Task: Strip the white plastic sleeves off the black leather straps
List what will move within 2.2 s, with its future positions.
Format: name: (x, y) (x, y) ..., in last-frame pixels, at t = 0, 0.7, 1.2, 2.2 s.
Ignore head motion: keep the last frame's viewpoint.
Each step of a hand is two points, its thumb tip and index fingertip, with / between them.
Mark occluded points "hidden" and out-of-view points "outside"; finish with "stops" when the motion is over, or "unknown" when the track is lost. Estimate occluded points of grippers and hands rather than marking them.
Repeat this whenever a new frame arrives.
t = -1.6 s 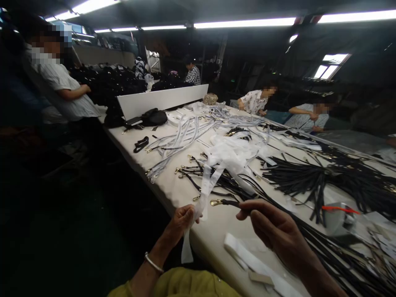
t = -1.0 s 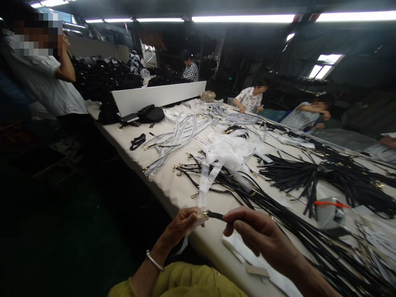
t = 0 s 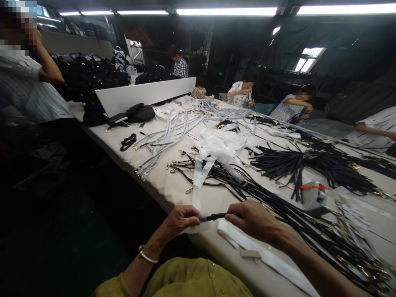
black leather strap with gold clasps: (220, 216) (220, 223) (221, 230) (227, 218)
white plastic sleeve: (195, 229) (175, 223) (209, 233) (191, 232)
left hand: (200, 221)/(201, 219) (205, 226)/(207, 223) (210, 236)/(212, 228) (201, 212)/(197, 218)
right hand: (228, 216)/(232, 223) (231, 227)/(228, 231) (225, 234)/(222, 229) (242, 219)/(250, 225)

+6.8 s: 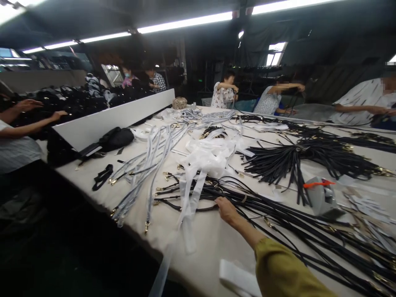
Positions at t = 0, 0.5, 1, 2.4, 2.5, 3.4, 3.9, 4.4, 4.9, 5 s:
black leather strap with gold clasps: (222, 206) (220, 208) (248, 237) (243, 273) (246, 273) (230, 263) (220, 285) (230, 271) (241, 255) (236, 256)
white plastic sleeve: hidden hidden hidden outside outside (180, 296) outside outside (184, 288) (188, 285)
right hand: (220, 207)/(215, 207) (222, 204)/(217, 207) (244, 231)/(242, 229) (205, 259)/(211, 260) (207, 249)/(217, 260) (226, 259)/(218, 246) (210, 272)/(206, 267) (246, 282)/(252, 286) (249, 241)/(237, 242) (241, 248)/(233, 243)

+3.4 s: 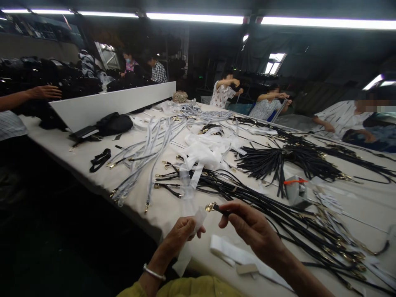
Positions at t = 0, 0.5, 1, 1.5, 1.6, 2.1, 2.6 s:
black leather strap with gold clasps: (234, 214) (224, 231) (227, 231) (238, 216) (234, 216) (230, 231) (230, 237)
white plastic sleeve: (186, 250) (185, 256) (179, 255) (189, 244) (193, 242) (198, 241) (207, 250)
left hand: (195, 218)/(203, 233) (196, 225)/(205, 239) (187, 222)/(183, 230) (202, 231)/(203, 237) (206, 232)/(207, 239) (202, 241)/(206, 243) (213, 248)/(219, 247)
right hand: (229, 215)/(221, 209) (216, 226)/(210, 226) (238, 239)/(242, 242) (246, 205)/(235, 210) (240, 210)/(231, 210) (245, 238)/(236, 233) (237, 242)/(232, 240)

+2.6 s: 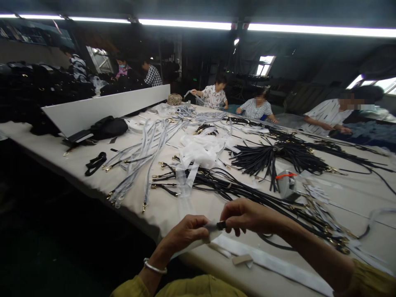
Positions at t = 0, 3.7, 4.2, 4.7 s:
black leather strap with gold clasps: (222, 225) hidden hidden (140, 165)
white plastic sleeve: (201, 239) hidden hidden (140, 165)
left hand: (207, 237)/(212, 235) (86, 249)/(90, 248) unknown

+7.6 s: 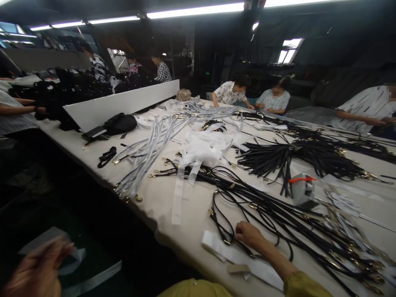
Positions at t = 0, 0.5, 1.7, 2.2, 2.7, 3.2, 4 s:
black leather strap with gold clasps: (234, 233) (228, 212) (155, 222) (133, 235) (138, 234) (145, 235) (163, 236)
white plastic sleeve: hidden (96, 261) (103, 285) (100, 280) (101, 286) (92, 296) (128, 270)
right hand: (239, 235)/(237, 233) (228, 215)/(229, 215) (148, 220)/(150, 227) (130, 237)/(130, 248) (134, 234)/(133, 246) (142, 232)/(145, 249) (168, 232)/(177, 242)

